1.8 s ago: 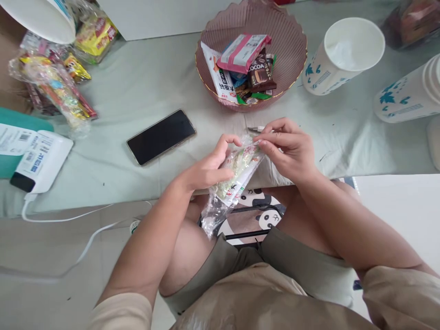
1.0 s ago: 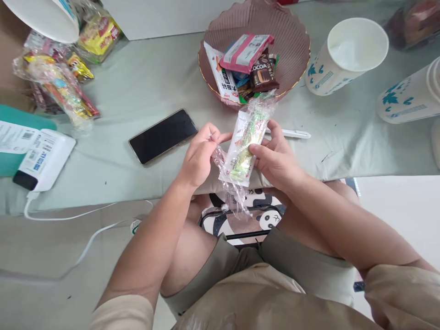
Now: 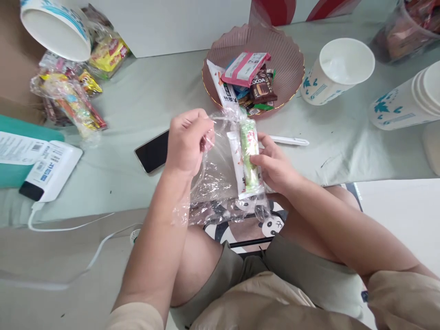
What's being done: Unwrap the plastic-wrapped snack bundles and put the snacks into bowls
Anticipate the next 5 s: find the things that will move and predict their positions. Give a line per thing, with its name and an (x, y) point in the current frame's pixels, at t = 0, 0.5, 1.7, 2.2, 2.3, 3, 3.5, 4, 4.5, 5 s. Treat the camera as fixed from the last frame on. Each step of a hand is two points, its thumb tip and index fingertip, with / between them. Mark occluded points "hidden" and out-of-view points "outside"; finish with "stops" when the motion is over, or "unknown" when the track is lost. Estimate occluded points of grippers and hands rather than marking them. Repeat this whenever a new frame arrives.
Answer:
white, green and red snack packets: (247, 160) (243, 153) (236, 182) (245, 176) (253, 173) outside (234, 71) stops
clear plastic wrap: (217, 174) (183, 119) hidden hidden (123, 151) (152, 110) (119, 114) (263, 174) (247, 102) (233, 112)
left hand: (214, 122)/(200, 137) (145, 37)/(136, 97) unknown
right hand: (246, 157)/(248, 138) (264, 131)/(228, 147) (236, 166)/(216, 170) (246, 170)/(223, 158) (254, 169)/(231, 153) (239, 53)/(232, 13) (252, 101)/(255, 73) (248, 190)/(248, 191) (274, 103)/(274, 122) (319, 96)/(311, 99)

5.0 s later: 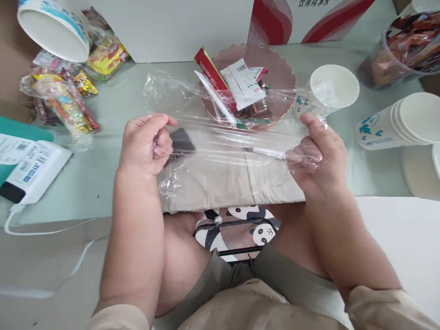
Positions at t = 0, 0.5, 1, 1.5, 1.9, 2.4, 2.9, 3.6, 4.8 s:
clear plastic wrap: (227, 128) (221, 145) (207, 143) (202, 142) (198, 146) (230, 178) (231, 167) (242, 174) (255, 188)
left hand: (165, 115)/(169, 122) (183, 125)/(185, 137) (161, 123)/(169, 139) (155, 114)/(160, 135) (160, 127)/(166, 143) (169, 167)/(173, 175) (155, 157)/(141, 147) (176, 164)/(168, 169) (183, 157)/(175, 133)
right hand: (306, 121)/(300, 121) (277, 142)/(286, 115) (269, 150)/(272, 126) (256, 158)/(258, 137) (264, 160)/(270, 126) (287, 153)/(297, 119) (292, 167)/(293, 155) (307, 161)/(312, 159) (250, 187)/(249, 185)

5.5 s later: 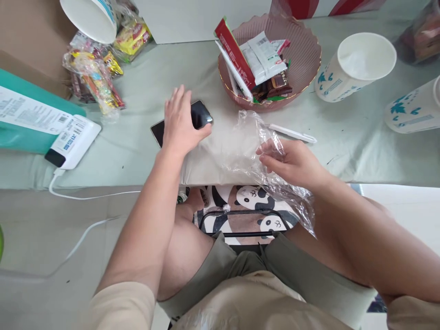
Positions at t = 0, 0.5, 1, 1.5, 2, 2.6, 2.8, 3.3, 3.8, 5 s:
clear plastic wrap: (261, 160) (258, 143) (248, 147) (255, 142) (254, 132) (262, 132) (254, 134) (248, 130) (248, 140) (247, 131)
left hand: (215, 127)/(201, 98) (244, 147)/(237, 140) (248, 150)/(247, 145) (250, 129)/(237, 146) (267, 156)/(265, 139) (232, 112)/(233, 127) (240, 112)/(236, 125) (218, 99)/(219, 118) (240, 135)/(238, 128) (228, 137)/(216, 99)
right hand: (259, 158)/(259, 158) (250, 142)/(265, 149) (256, 150)/(259, 141) (264, 135)/(268, 139) (267, 122)/(265, 131) (279, 117)/(275, 128) (268, 127)/(267, 135) (274, 119)/(269, 130) (263, 130)/(258, 132) (262, 135)/(270, 126)

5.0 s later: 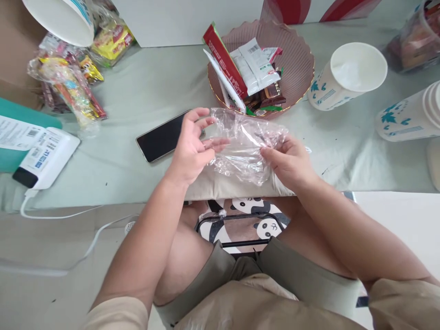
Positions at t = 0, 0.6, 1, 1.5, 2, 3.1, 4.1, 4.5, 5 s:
clear plastic wrap: (242, 145) (242, 151) (237, 158) (234, 164) (244, 155) (368, 46) hidden hidden hidden
yellow and red snack bars: (71, 89) (71, 89) (71, 89) (71, 89) (71, 89) (71, 89) (71, 89) (71, 89) (117, 113)
clear plastic wrap: (68, 92) (68, 92) (68, 92) (68, 92) (68, 92) (68, 92) (68, 92) (68, 92) (114, 109)
left hand: (222, 153)/(207, 112) (233, 148)/(232, 146) (219, 140)/(219, 148) (227, 149)/(224, 131) (242, 164)/(247, 146) (265, 136)/(262, 141) (149, 90)/(167, 110) (42, 110)/(60, 127) outside/(9, 152)
right hand: (257, 150)/(265, 139) (253, 155)/(252, 147) (261, 152)/(261, 160) (245, 181)/(253, 182) (251, 161)/(250, 153) (379, 57)/(402, 13) (301, 75)/(304, 70) (234, 17)/(239, 13) unknown

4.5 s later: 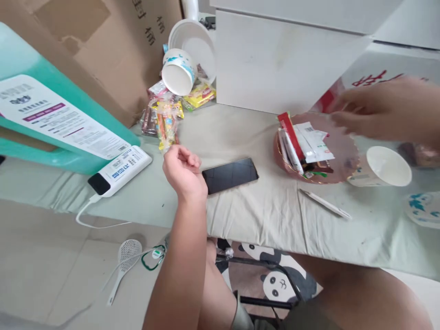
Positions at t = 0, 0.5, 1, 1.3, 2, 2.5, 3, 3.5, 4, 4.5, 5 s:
yellow and red snack bars: (167, 124) (205, 151) (262, 192) (289, 201) (291, 206) (295, 199) (292, 202) (294, 201) (296, 203) (299, 203) (300, 203)
clear plastic wrap: (166, 125) (208, 149) (273, 187) (304, 221) (297, 209) (299, 201) (297, 203) (297, 201) (300, 204) (302, 204) (304, 203)
white utility knife: (325, 204) (325, 204) (325, 204) (325, 204) (325, 204) (325, 204) (328, 198) (327, 203) (317, 205) (324, 210) (330, 217)
left hand: (178, 146)/(183, 159) (114, 139)/(142, 169) (260, 162)/(265, 154) (289, 178)/(286, 171) (286, 183)/(295, 184) (304, 227)/(307, 195) (292, 206)/(301, 201) (298, 209)/(302, 205) (299, 207)/(296, 180) (305, 204)/(299, 196) (306, 199)/(295, 198)

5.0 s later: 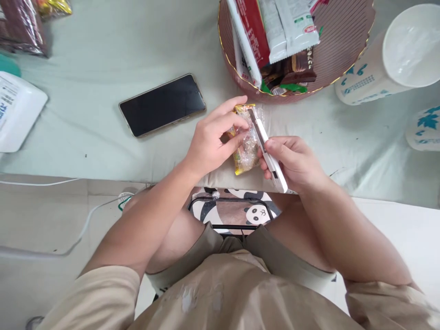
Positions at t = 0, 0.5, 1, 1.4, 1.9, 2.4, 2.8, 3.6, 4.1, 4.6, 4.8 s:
yellow and red snack bars: (246, 139) (238, 135) (241, 134) (243, 135) (241, 147) (233, 145) (232, 142) (254, 148) (272, 141) (262, 148) (253, 156)
clear plastic wrap: (250, 138) (242, 133) (244, 132) (245, 135) (242, 139) (230, 141) (230, 139) (243, 141) (261, 133) (236, 150) (220, 143)
white utility knife: (269, 151) (262, 167) (271, 189) (310, 152) (324, 136) stops
left hand: (252, 132)/(246, 133) (241, 126)/(236, 129) (242, 127)/(237, 129) (242, 129)/(239, 131) (236, 112)/(227, 116) unknown
right hand: (259, 141)/(260, 159) (247, 168)/(258, 178) (252, 188)/(270, 197) (303, 155)/(306, 162) (256, 171)/(253, 158) (265, 195)/(268, 206) (266, 192)/(271, 198) (230, 150)/(260, 100) (252, 138)/(283, 101) (260, 144)/(266, 118) (261, 142)/(248, 127)

